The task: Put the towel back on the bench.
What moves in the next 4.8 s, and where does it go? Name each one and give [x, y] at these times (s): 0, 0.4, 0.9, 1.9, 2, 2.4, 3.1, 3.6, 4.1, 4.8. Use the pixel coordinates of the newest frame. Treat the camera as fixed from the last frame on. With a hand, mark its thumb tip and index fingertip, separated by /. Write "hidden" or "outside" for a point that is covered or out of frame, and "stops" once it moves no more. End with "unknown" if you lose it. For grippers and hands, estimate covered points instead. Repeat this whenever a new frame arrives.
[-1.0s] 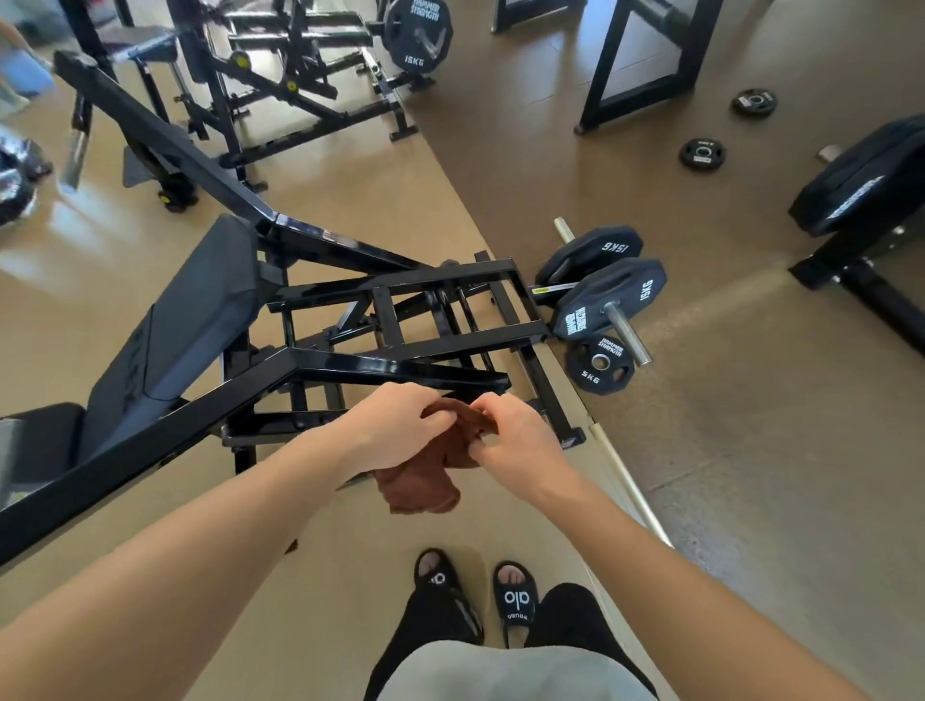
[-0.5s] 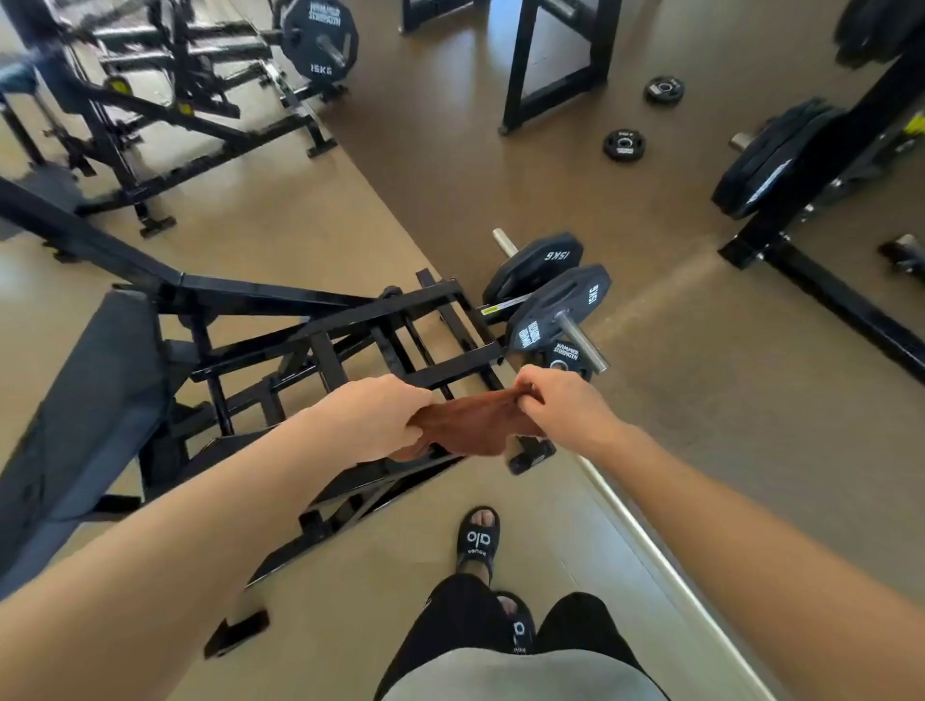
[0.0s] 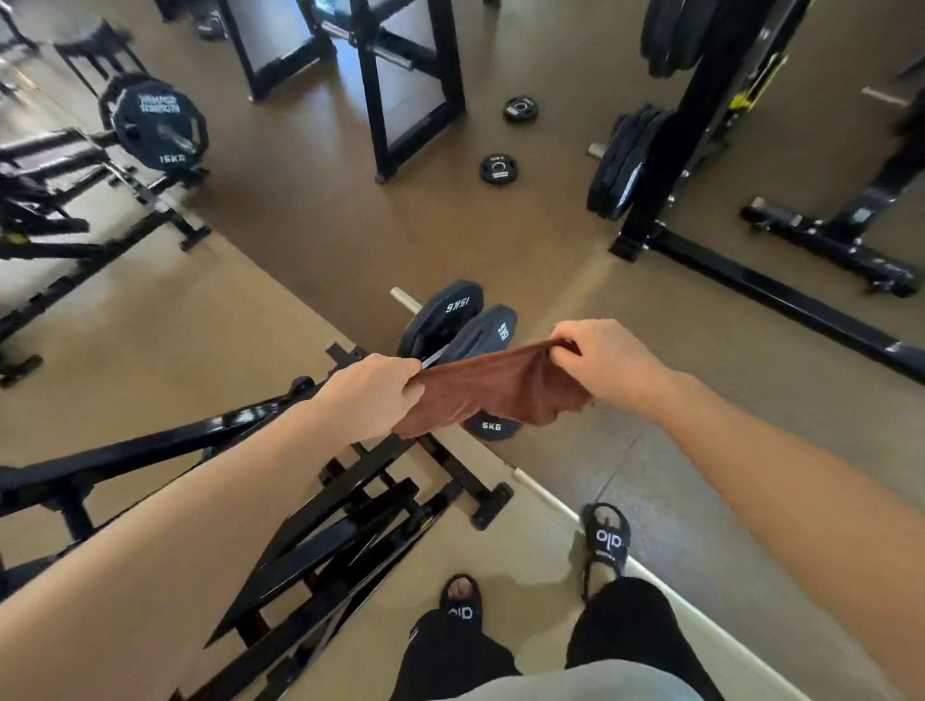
reddish-brown towel: [491, 386] [649, 280] [691, 183] [548, 1] outside outside outside outside outside outside
left hand: [419, 379]/[410, 396] [636, 266]/[620, 294] [702, 159]/[695, 182] outside outside outside outside outside outside outside
right hand: [553, 349]/[553, 359] [677, 247]/[677, 254] [698, 152]/[694, 158] outside outside outside outside outside outside outside

